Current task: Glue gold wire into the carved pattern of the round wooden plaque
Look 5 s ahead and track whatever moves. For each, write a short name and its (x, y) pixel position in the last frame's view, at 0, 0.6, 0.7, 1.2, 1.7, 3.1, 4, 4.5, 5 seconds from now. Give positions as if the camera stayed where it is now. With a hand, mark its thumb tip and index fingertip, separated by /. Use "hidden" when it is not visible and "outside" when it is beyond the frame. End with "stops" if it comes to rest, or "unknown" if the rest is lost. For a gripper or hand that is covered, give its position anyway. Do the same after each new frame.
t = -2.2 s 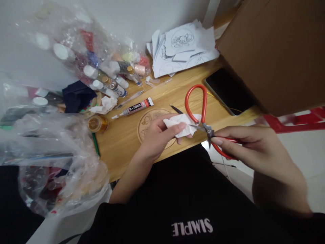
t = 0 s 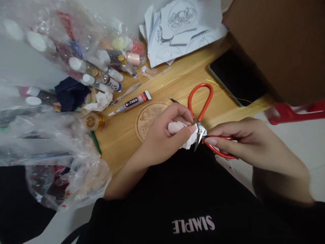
red-handled scissors: (201, 130) (206, 129) (223, 122) (217, 126) (207, 122) (244, 102) (213, 100) (221, 89) (188, 87)
white wiping tissue: (183, 133) (179, 133) (165, 130) (171, 122) (187, 130) (172, 127) (156, 125) (119, 123) (112, 118)
left hand: (197, 127)/(193, 124) (186, 125)/(185, 125) (179, 122)/(177, 121) (178, 113)/(178, 115) (197, 121)/(194, 119) (190, 123)/(179, 123) (166, 119)/(159, 121) (122, 116)/(120, 122) (113, 111)/(115, 116)
right hand: (205, 143)/(211, 153) (213, 141)/(212, 146) (220, 136)/(218, 141) (217, 139)/(218, 143) (205, 136)/(208, 139) (233, 115)/(232, 122) (209, 113)/(210, 119) (213, 98)/(217, 107) (185, 99)/(187, 95)

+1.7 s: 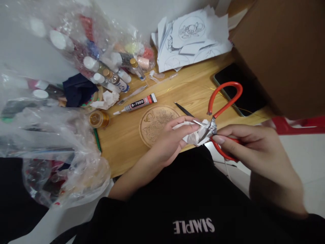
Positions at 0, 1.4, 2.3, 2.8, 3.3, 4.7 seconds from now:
red-handled scissors: (212, 127) (248, 112) (219, 108) (226, 99) (193, 94) (192, 86)
white wiping tissue: (193, 134) (178, 130) (163, 127) (127, 123) (120, 117) (129, 111)
thin gold wire strand: (237, 107) (237, 107) (237, 107) (237, 107) (237, 107) (187, 92)
left hand: (204, 126)/(200, 124) (195, 127)/(184, 127) (174, 122)/(165, 123) (131, 116)/(127, 121) (122, 110)/(122, 116) (133, 104)/(134, 103)
right hand: (210, 141)/(212, 144) (237, 124)/(235, 130) (214, 119)/(214, 126) (218, 106)/(221, 115) (190, 104)/(192, 101) (189, 99)/(192, 95)

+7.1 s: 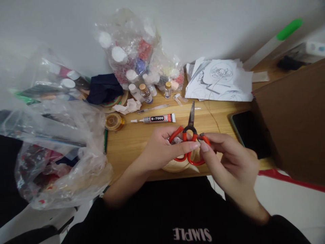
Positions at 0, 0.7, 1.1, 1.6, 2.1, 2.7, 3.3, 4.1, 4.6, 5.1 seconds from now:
red-handled scissors: (191, 131) (198, 137) (197, 141) (197, 141) (199, 142) (199, 141) (200, 144) (198, 143) (196, 140) (197, 140)
white wiping tissue: (177, 140) (180, 147) (181, 147) (181, 146) (182, 148) (182, 148) (183, 150) (180, 149) stops
left hand: (203, 145)/(190, 146) (203, 147)/(185, 157) (206, 155)/(187, 157) (205, 155)/(187, 155) (211, 156)/(188, 159) (210, 157)/(186, 157) (205, 157)/(186, 160) (205, 161)/(186, 158) (208, 158)/(184, 156) (207, 161)/(185, 156)
right hand: (200, 146)/(200, 138) (208, 149)/(202, 144) (211, 151)/(207, 155) (208, 148)/(206, 148) (209, 150)/(212, 157) (212, 149)/(210, 154) (209, 152)/(211, 158) (209, 151)/(208, 157) (209, 151)/(205, 153) (208, 151)/(205, 154)

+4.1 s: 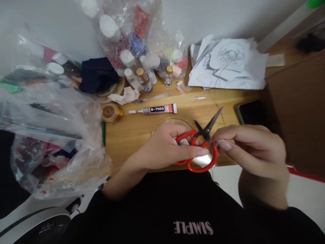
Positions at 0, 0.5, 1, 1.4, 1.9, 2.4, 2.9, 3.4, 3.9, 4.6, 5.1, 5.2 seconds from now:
left hand: (211, 156)/(190, 152) (216, 152)/(188, 150) (214, 156)/(188, 150) (213, 156)/(192, 152) (218, 156)/(203, 151) (218, 153)/(197, 151) (211, 155)/(191, 151) (208, 150)/(192, 150) (211, 154)/(195, 153) (211, 154)/(195, 153) (211, 153)/(197, 153) (213, 153)/(199, 153)
right hand: (215, 144)/(215, 151) (216, 144)/(212, 147) (214, 145)/(212, 148) (215, 144)/(213, 150) (215, 144)/(211, 150) (213, 145)/(212, 149) (212, 148)/(215, 154) (209, 148)/(215, 153) (213, 146)/(217, 156) (213, 150)/(215, 158) (213, 147)/(218, 154) (213, 146)/(218, 155)

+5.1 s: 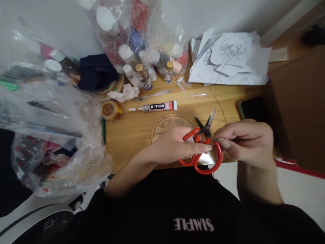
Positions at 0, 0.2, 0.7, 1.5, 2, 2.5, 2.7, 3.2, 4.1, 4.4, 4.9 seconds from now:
red-handled scissors: (205, 132) (205, 132) (206, 131) (209, 111) (216, 111) (220, 115) (221, 122) (225, 124) (223, 131) (223, 132) (227, 136)
white wiping tissue: (189, 140) (190, 140) (190, 138) (177, 124) hidden hidden hidden hidden hidden hidden hidden
left hand: (212, 150)/(198, 150) (214, 149)/(200, 149) (225, 152)/(206, 149) (196, 117)/(193, 122) (204, 132)/(201, 149) (213, 148)/(194, 157) (217, 158)/(195, 157) (218, 156)/(198, 160) (216, 159)/(199, 163) (218, 160)/(197, 164) (219, 161)/(201, 167)
right hand: (214, 143)/(220, 151) (214, 142)/(220, 151) (224, 137)/(216, 145) (219, 118)/(218, 132) (217, 119)/(208, 127) (223, 133)/(215, 137) (224, 140)/(219, 144) (226, 136)/(224, 147) (227, 149)/(224, 148) (226, 148)/(222, 148) (234, 149)/(229, 152)

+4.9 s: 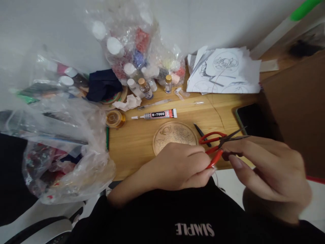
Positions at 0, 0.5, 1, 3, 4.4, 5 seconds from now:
red-handled scissors: (221, 142) (219, 142) (221, 143) (204, 123) (196, 118) (197, 102)
left hand: (215, 166)/(199, 173) (213, 165)/(198, 173) (216, 168)/(198, 173) (189, 138)/(180, 157) (191, 153)/(184, 157) (186, 132)/(182, 134)
right hand: (228, 155)/(223, 157) (221, 152)/(222, 156) (221, 154)/(220, 158) (254, 173)/(256, 177) (198, 134)/(198, 128) (195, 120)/(198, 107)

